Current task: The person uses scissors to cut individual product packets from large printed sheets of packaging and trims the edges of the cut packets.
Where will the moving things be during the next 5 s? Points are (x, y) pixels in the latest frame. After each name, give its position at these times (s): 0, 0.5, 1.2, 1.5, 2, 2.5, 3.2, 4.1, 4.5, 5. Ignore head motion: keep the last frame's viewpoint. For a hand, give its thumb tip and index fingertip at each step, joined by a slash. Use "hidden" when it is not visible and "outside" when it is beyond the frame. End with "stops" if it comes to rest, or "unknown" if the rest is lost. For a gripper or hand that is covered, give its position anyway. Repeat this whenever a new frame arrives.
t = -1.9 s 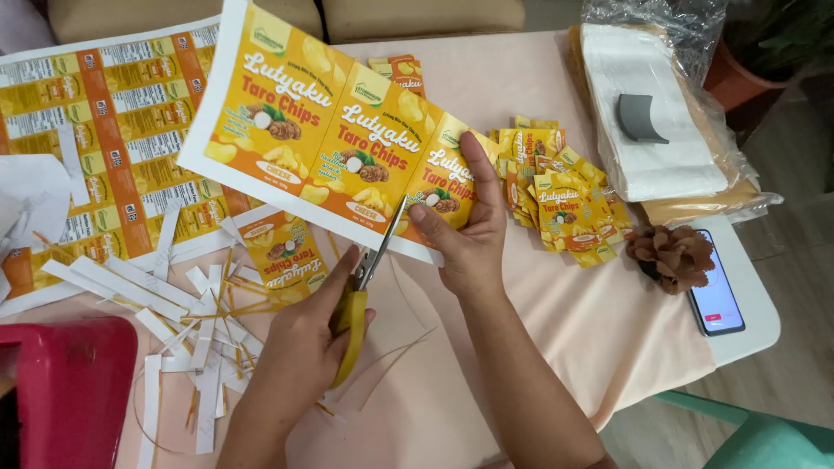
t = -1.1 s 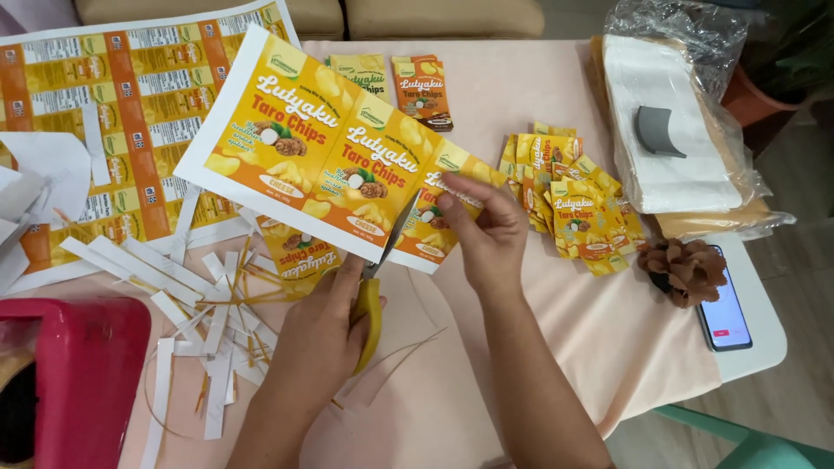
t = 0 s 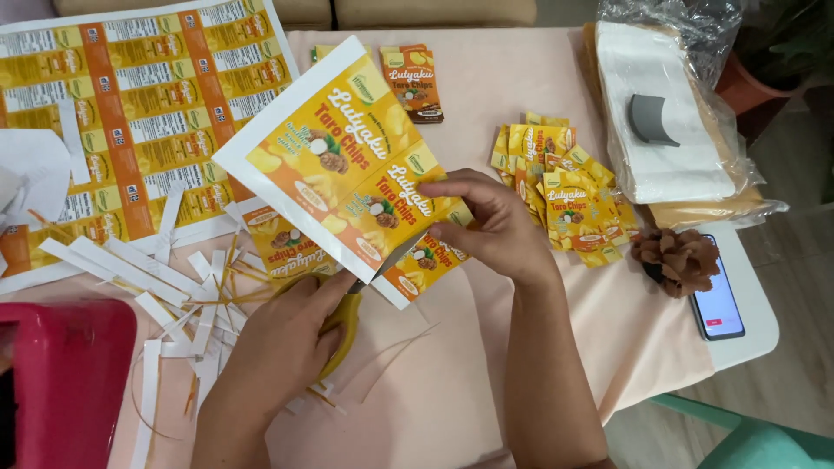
yellow-handled scissors: (352, 294) (352, 294) (351, 297) (350, 297) (355, 307) (356, 308) (359, 311) (359, 317) (334, 311) (236, 242)
yellow taro chips label strip with white border: (349, 172) (347, 172) (344, 173) (345, 173) (326, 185) (326, 186) (311, 200) (303, 205) (325, 180) (363, 124)
cut yellow taro chips label: hidden hidden hidden hidden hidden hidden hidden hidden (399, 271) (323, 265)
left hand: (335, 335)/(356, 267) (332, 332)/(353, 273) (328, 334)/(353, 273) (322, 336)/(357, 272) (331, 338)/(338, 318) (334, 334)/(341, 312) (344, 332)/(323, 340) (338, 335)/(344, 316) (324, 325)/(332, 306) (268, 260)/(210, 202)
right hand: (430, 230)/(424, 191) (425, 233)/(420, 187) (424, 234)/(419, 188) (424, 234)/(419, 188) (419, 242)/(404, 202) (412, 246)/(400, 203) (407, 250)/(390, 211) (406, 254)/(386, 215) (401, 243)/(397, 193) (422, 182)/(406, 163)

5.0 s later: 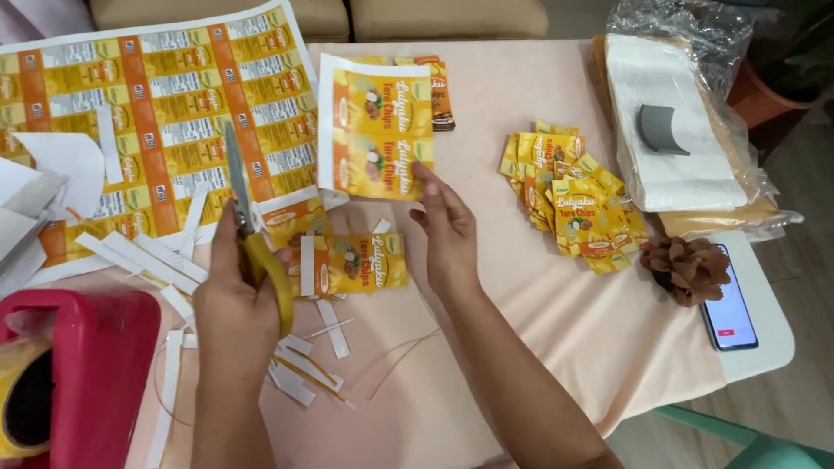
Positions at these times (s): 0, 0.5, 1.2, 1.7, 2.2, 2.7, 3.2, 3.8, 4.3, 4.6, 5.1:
yellow-handled scissors: (253, 240) (237, 250) (279, 258) (383, 284) (385, 284) (382, 282) (380, 281) (381, 280) (379, 279) (373, 277) (373, 276)
yellow taro chips label strip with white border: (375, 130) (360, 187) (414, 141) (505, 173) (499, 178) (498, 182) (499, 182) (503, 182) (488, 179) (474, 184) (476, 188)
left hand: (282, 257)/(230, 201) (290, 252)/(223, 201) (328, 269)/(264, 208) (407, 310)/(372, 231) (406, 310)/(368, 234) (399, 305)/(365, 232) (398, 303)/(366, 231) (396, 304)/(370, 234) (396, 302)/(368, 231) (391, 299)/(359, 230) (393, 300)/(361, 230)
right hand: (430, 186)/(416, 168) (328, 284)/(337, 221) (428, 190)/(424, 172) (440, 196)/(455, 181) (437, 200)/(448, 184) (432, 204)/(449, 182) (432, 203)/(450, 182) (435, 204)/(452, 182) (425, 203)/(437, 187) (412, 211)/(427, 195) (409, 212)/(417, 205)

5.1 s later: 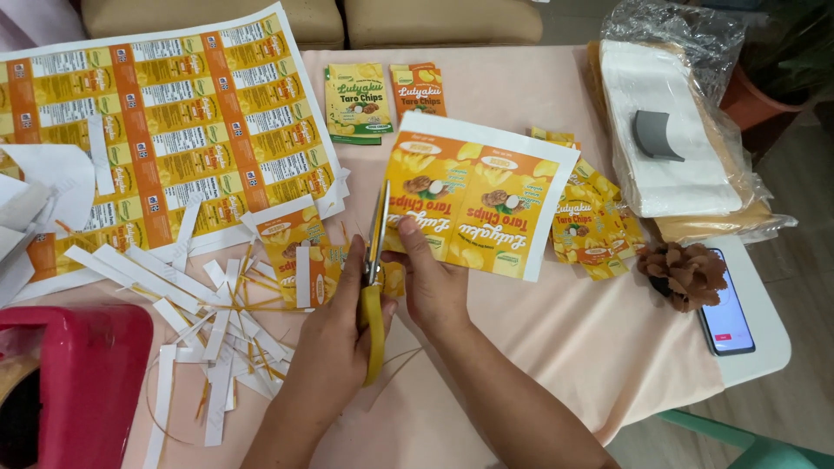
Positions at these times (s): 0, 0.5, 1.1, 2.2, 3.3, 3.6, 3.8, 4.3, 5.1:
yellow-handled scissors: (371, 285) (358, 280) (348, 278) (342, 275) (275, 270) (211, 272) (208, 286) (254, 281) (376, 293)
yellow taro chips label strip with white border: (474, 195) (453, 206) (435, 213) (431, 215) (427, 209) (350, 259) (321, 239) (349, 190) (404, 153)
left hand: (392, 310)/(359, 239) (378, 304)/(342, 234) (372, 302)/(330, 230) (367, 297)/(324, 226) (319, 274)/(334, 280) (260, 263)/(215, 223) (278, 273)/(213, 230) (311, 271)/(294, 253) (394, 322)/(362, 245)
right hand: (407, 221)/(415, 213) (387, 233)/(400, 211) (371, 243)/(378, 224) (368, 245)/(378, 225) (367, 247)/(374, 229) (390, 246)/(386, 217) (403, 236)/(394, 191) (377, 242)/(416, 177) (417, 225)/(468, 166)

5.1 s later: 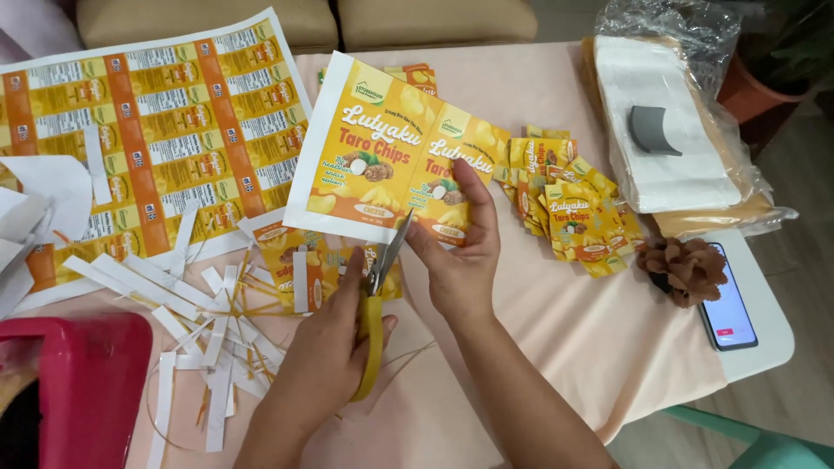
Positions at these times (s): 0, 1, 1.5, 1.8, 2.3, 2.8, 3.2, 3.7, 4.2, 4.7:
yellow-handled scissors: (371, 296) (372, 292) (369, 289) (366, 287) (365, 289) (355, 293) (355, 294) (347, 297) (337, 288) (353, 331)
yellow taro chips label strip with white border: (395, 156) (392, 158) (379, 166) (370, 172) (367, 181) (339, 201) (330, 215) (313, 225) (285, 240) (321, 253)
cut yellow taro chips label: hidden hidden hidden hidden hidden hidden hidden hidden (376, 218) (398, 280)
left hand: (391, 324)/(357, 248) (385, 320)/(363, 253) (387, 316)/(360, 248) (385, 316)/(363, 250) (385, 317)/(365, 259) (376, 312)/(362, 273) (376, 314)/(368, 288) (369, 308)/(361, 276) (359, 308)/(347, 266) (358, 330)/(356, 298)
right hand: (410, 227)/(460, 167) (405, 230)/(459, 167) (392, 236)/(441, 171) (386, 242)/(430, 177) (384, 242)/(427, 181) (366, 256)/(403, 197) (364, 258)/(398, 201) (354, 266)/(382, 207) (347, 272)/(362, 220) (404, 239)/(386, 212)

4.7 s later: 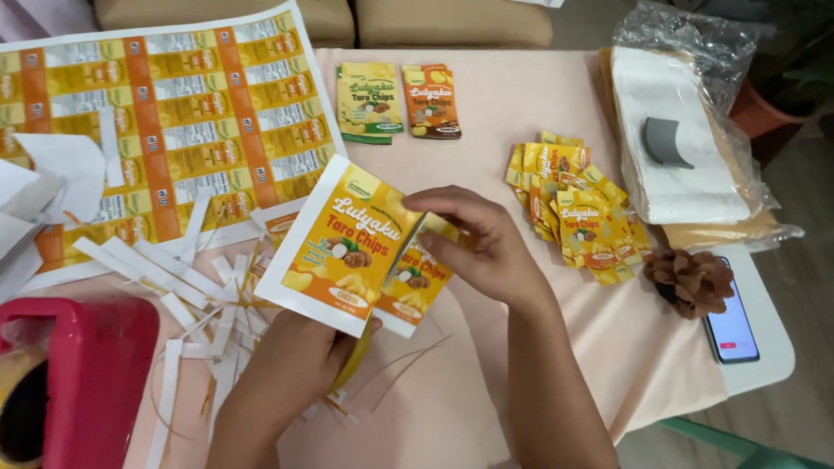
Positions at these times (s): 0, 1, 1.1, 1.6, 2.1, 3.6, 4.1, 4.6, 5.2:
yellow-handled scissors: (365, 326) (369, 325) (369, 326) (368, 320) (280, 261) (381, 288) (380, 285) (379, 286) (372, 282)
yellow taro chips label strip with white border: (341, 245) (350, 255) (350, 255) (345, 252) (375, 195) (477, 174) (477, 175) (474, 173) (452, 188)
cut yellow taro chips label: (417, 276) (428, 294) (428, 294) (426, 291) (412, 266) (397, 282) stops
left hand: (370, 324)/(369, 293) (375, 334)/(377, 292) (374, 335)/(377, 291) (374, 336)/(375, 303) (289, 288)/(259, 222) (399, 315)/(372, 242) (395, 313)/(371, 241) (394, 312)/(375, 245) (392, 311)/(366, 236)
right hand: (424, 236)/(408, 207) (418, 258)/(405, 226) (418, 257)/(405, 225) (416, 256)/(403, 224) (426, 216)/(423, 190) (421, 224)/(428, 200) (419, 225)/(427, 201) (419, 222)/(425, 200) (412, 222)/(419, 204)

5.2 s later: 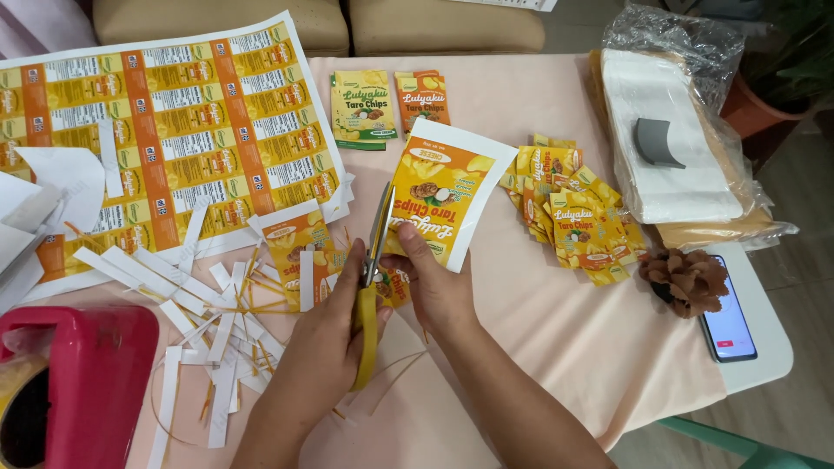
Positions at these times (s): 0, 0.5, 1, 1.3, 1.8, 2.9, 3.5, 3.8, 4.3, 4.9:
yellow-handled scissors: (366, 287) (367, 287) (358, 284) (357, 282) (346, 280) (330, 278) (254, 264) (247, 264) (334, 280) (381, 292)
yellow taro chips label strip with white border: (443, 193) (445, 193) (419, 202) (417, 203) (397, 214) (373, 223) (350, 244) (344, 224) (452, 204) (457, 207)
left hand: (386, 315)/(359, 242) (387, 314)/(364, 244) (381, 315)/(348, 237) (377, 315)/(349, 237) (370, 304)/(332, 228) (359, 303)/(317, 225) (301, 275)/(226, 227) (290, 274)/(222, 226) (367, 303)/(335, 233) (394, 319)/(358, 245)
right hand: (403, 227)/(412, 209) (404, 226)/(410, 208) (382, 236)/(385, 220) (381, 235)/(383, 221) (364, 249)/(366, 225) (347, 261)/(349, 248) (368, 252)/(379, 238) (389, 239)/(391, 217) (401, 224)/(410, 220) (411, 229)/(411, 210)

